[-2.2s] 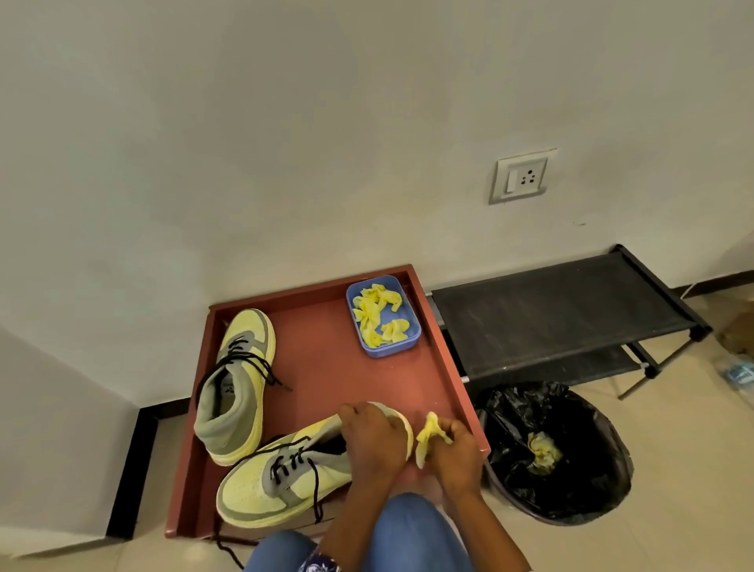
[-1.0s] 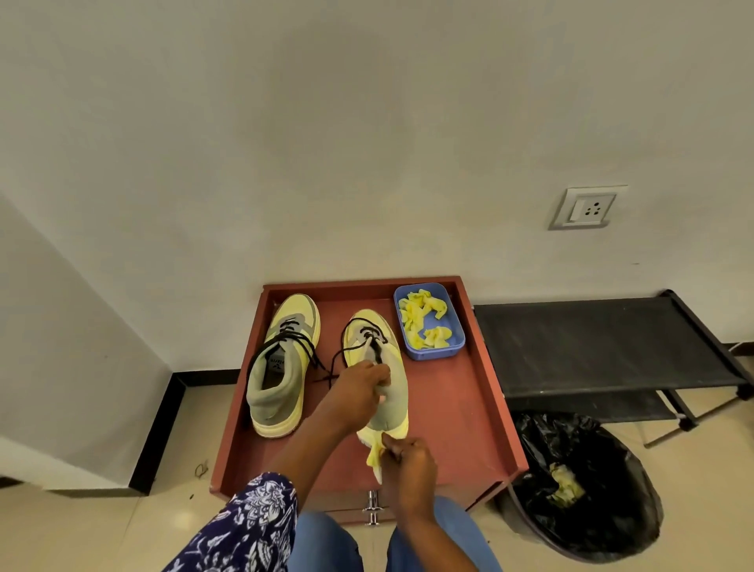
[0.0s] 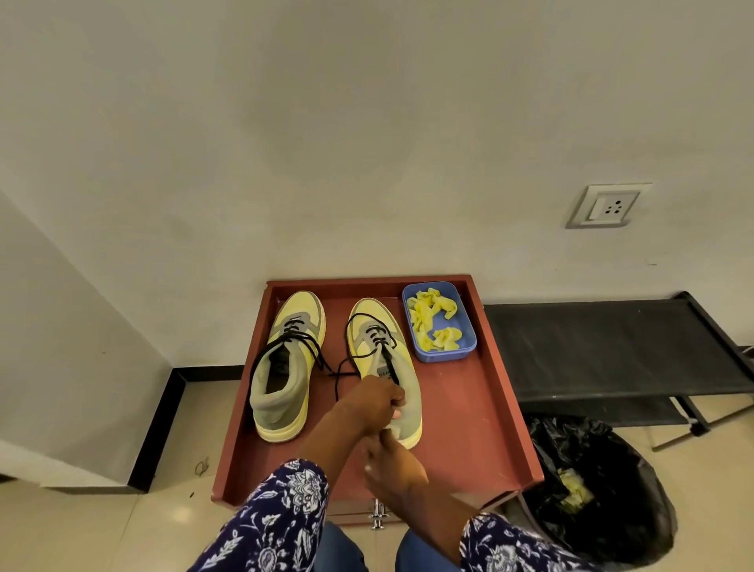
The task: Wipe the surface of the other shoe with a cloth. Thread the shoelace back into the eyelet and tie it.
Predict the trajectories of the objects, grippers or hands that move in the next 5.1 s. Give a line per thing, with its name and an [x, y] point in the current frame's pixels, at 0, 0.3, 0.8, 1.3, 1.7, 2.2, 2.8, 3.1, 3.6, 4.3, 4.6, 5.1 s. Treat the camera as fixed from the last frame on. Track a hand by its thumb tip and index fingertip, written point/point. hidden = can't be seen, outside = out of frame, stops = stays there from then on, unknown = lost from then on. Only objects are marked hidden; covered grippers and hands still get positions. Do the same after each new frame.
yellow and grey sneaker: [385, 367] [384, 369] [385, 368] [385, 370] [386, 372] [386, 372] [386, 372] [386, 372] [386, 372] [389, 385] [388, 404] [389, 406]
crumpled yellow wipe: [413, 443] [425, 441] [402, 444] [401, 450] [430, 452] [497, 458] [623, 455] [579, 503] stops
black shoelace: [375, 336] [374, 337] [375, 336] [377, 336] [378, 336] [378, 336] [378, 336] [378, 336] [378, 336] [381, 353] [384, 368] [384, 373]
left hand: [394, 405]/[392, 402] [392, 408]/[388, 406] [392, 407]/[389, 406] [386, 421]/[389, 404] [435, 459]/[438, 452] [516, 469]/[525, 465] [665, 508]/[646, 474] [612, 489]/[599, 462] [446, 409]/[443, 400] [387, 428]/[381, 410] [397, 439]/[373, 427] [374, 410]/[365, 374]
right hand: [378, 471]/[374, 449] [420, 514]/[415, 487] [405, 449]/[405, 441] [408, 465]/[409, 447] [440, 472]/[433, 451] [528, 480]/[513, 463] [669, 486]/[670, 456] [638, 495]/[633, 474] [481, 438]/[467, 426] [401, 430]/[391, 426] [394, 408]/[399, 420] [397, 394]/[391, 377]

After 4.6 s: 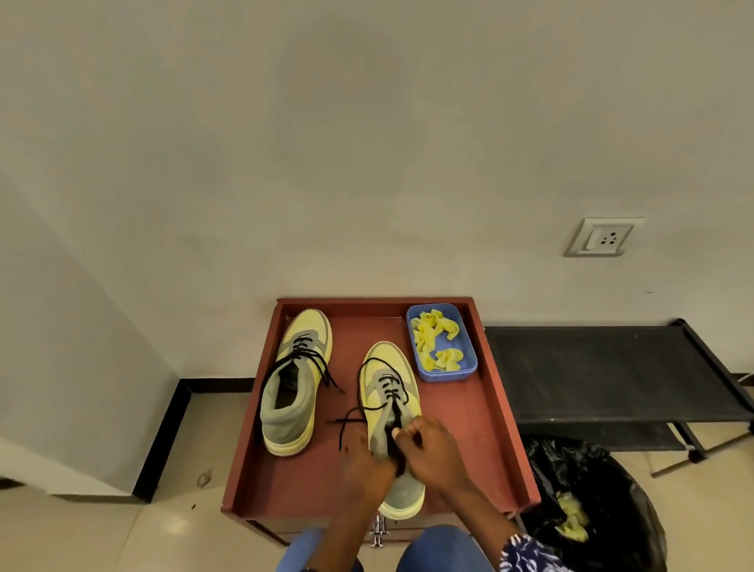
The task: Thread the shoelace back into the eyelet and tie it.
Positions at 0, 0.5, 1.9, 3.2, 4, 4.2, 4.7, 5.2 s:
black shoelace: [388, 387] [388, 391] [385, 369] [385, 325] [384, 304] [384, 298] [389, 293] [393, 292]
left hand: [399, 457]/[376, 444] [377, 427]/[369, 392] [369, 373]/[362, 399] [377, 242]/[363, 269] [392, 139]/[379, 137] [386, 131]/[372, 98] [393, 85]/[390, 90] [400, 87]/[395, 88]
right hand: [397, 426]/[402, 438] [399, 412]/[394, 396] [396, 305]/[389, 301] [385, 209]/[366, 206] [394, 108]/[386, 106] [392, 97]/[389, 98] [402, 98]/[401, 98] [415, 101]/[413, 99]

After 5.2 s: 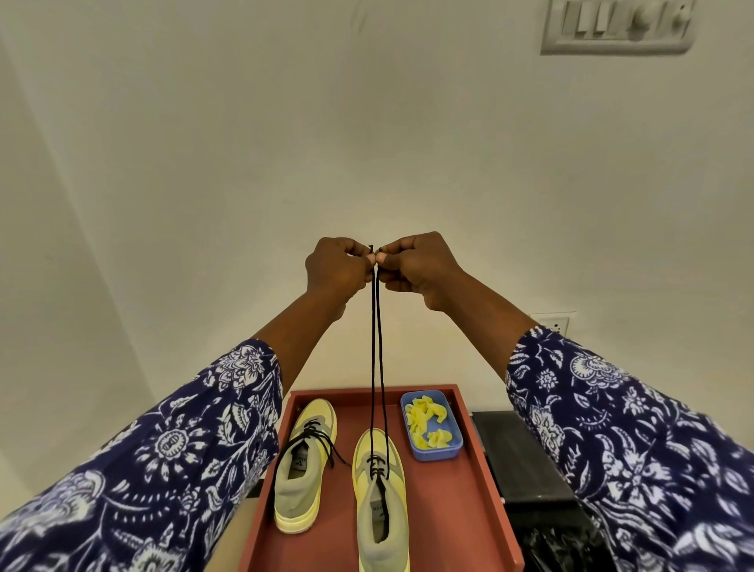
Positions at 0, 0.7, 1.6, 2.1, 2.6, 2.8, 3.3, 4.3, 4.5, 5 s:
black shoelace: [378, 366] [378, 364] [376, 391] [401, 474] [403, 479] [398, 479] [392, 467] [387, 465] [386, 467] [379, 470]
left hand: [370, 254]/[368, 255] [367, 256]/[367, 256] [365, 294]/[364, 294] [332, 474]/[335, 469] [356, 492]/[370, 485] [369, 486]/[372, 485] [366, 461]/[373, 458] [378, 466]/[385, 472] [377, 467]/[385, 470] [373, 466]/[372, 470]
right hand: [378, 259]/[377, 258] [375, 259]/[374, 257] [369, 300]/[369, 294] [439, 394]/[439, 378] [463, 463]/[476, 452] [441, 469]/[447, 462] [399, 494]/[396, 463] [373, 440]/[374, 457] [380, 435]/[379, 455] [385, 468]/[381, 471]

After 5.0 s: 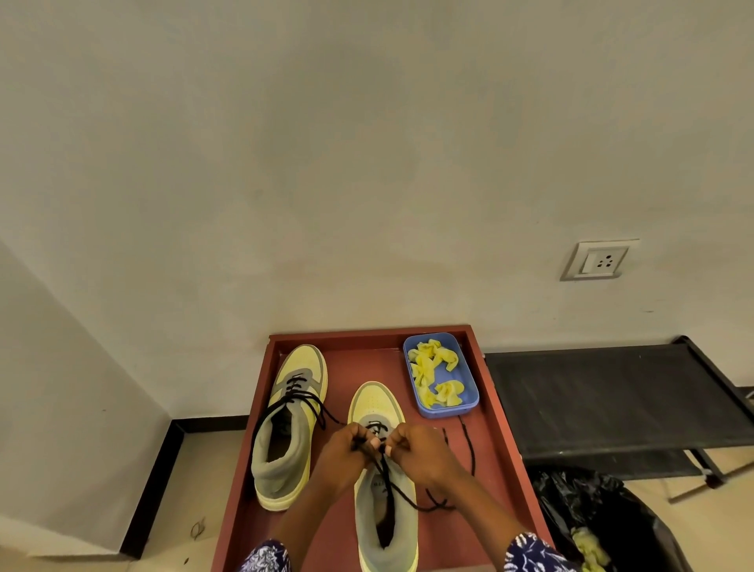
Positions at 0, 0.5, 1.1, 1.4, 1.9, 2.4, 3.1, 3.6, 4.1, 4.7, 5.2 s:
left hand: [374, 443]/[373, 448] [371, 458]/[378, 451] [377, 441]/[382, 427] [370, 448]/[380, 440] [360, 453]/[375, 452] [364, 451]/[372, 453] [365, 452]/[367, 454] [368, 456]/[368, 455] [356, 454]/[360, 452] [322, 474]/[336, 475] [368, 446]/[374, 442]
right hand: [390, 449]/[384, 456] [400, 449]/[386, 435] [382, 448]/[366, 438] [389, 450]/[390, 444] [416, 417]/[424, 407] [477, 385]/[479, 391] [518, 401]/[511, 396] [440, 456]/[438, 446] [412, 443]/[409, 442] [420, 470]/[408, 446] [398, 447]/[393, 447]

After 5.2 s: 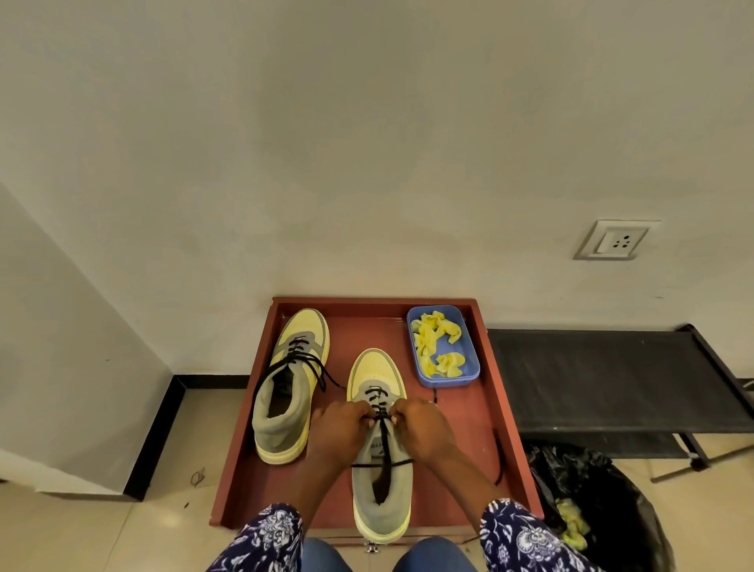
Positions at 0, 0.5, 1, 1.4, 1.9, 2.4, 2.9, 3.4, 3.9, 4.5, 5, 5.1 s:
left hand: [368, 409]/[373, 406] [355, 410]/[362, 418] [358, 415]/[358, 427] [371, 401]/[365, 425] [365, 405]/[375, 398] [373, 409]/[371, 408] [379, 410]/[385, 402] [374, 397]/[377, 405] [379, 394]/[380, 411] [383, 414]/[382, 433] [372, 413]/[377, 420] [364, 410]/[375, 417]
right hand: [397, 413]/[392, 412] [401, 418]/[399, 408] [401, 423]/[403, 422] [391, 407]/[397, 432] [392, 406]/[380, 401] [388, 410]/[371, 396] [384, 411]/[392, 392] [382, 411]/[383, 411] [390, 408]/[385, 407] [393, 401]/[388, 399] [388, 405]/[383, 404] [387, 405]/[383, 405]

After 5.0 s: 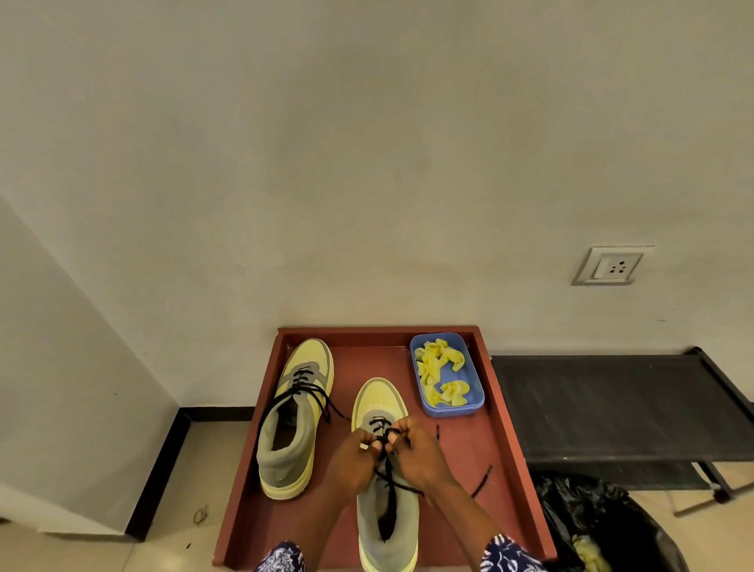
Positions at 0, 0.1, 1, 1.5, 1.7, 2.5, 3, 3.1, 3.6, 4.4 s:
left hand: [376, 444]/[381, 451] [368, 441]/[379, 448] [349, 452]/[356, 457] [347, 437]/[353, 442] [349, 437]/[351, 444] [345, 437]/[343, 446] [337, 441]/[338, 449] [336, 441]/[337, 449] [330, 442]/[332, 450] [377, 452]/[376, 442]
right hand: [392, 436]/[387, 435] [392, 436]/[387, 436] [422, 438]/[418, 445] [413, 452]/[398, 445] [404, 439]/[407, 448] [455, 408]/[456, 430] [464, 423]/[465, 437] [465, 428]/[465, 439] [470, 440]/[469, 447] [416, 450]/[405, 421]

